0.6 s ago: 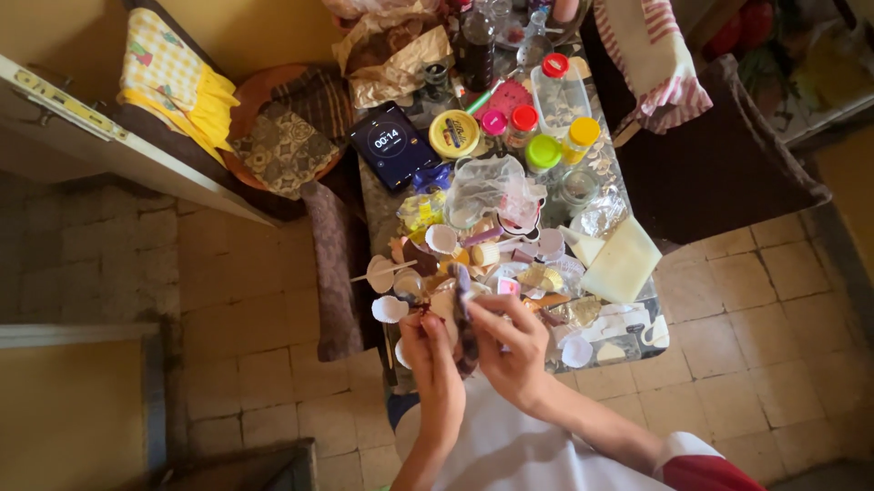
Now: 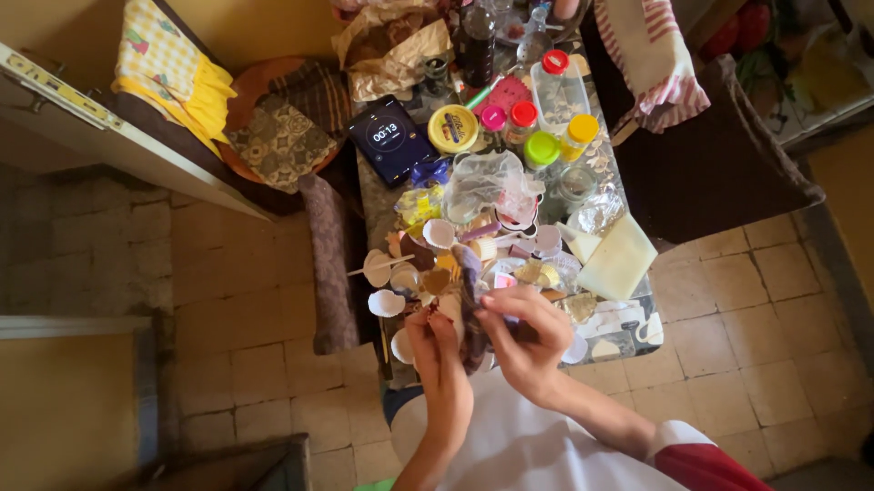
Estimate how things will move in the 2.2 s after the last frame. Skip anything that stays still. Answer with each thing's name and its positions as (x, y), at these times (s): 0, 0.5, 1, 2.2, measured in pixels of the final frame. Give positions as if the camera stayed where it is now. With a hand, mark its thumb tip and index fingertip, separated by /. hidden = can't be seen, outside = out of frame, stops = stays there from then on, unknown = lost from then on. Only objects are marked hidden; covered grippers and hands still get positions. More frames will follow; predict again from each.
purple patterned cloth: (471, 308) (447, 310) (475, 317) (454, 318)
left hand: (437, 323)/(445, 313) (419, 330)/(433, 327) (437, 322)/(449, 311) (416, 321)/(429, 310)
right hand: (487, 307)/(492, 297) (463, 332)/(454, 307) (487, 308)/(486, 292) (457, 347)/(460, 326)

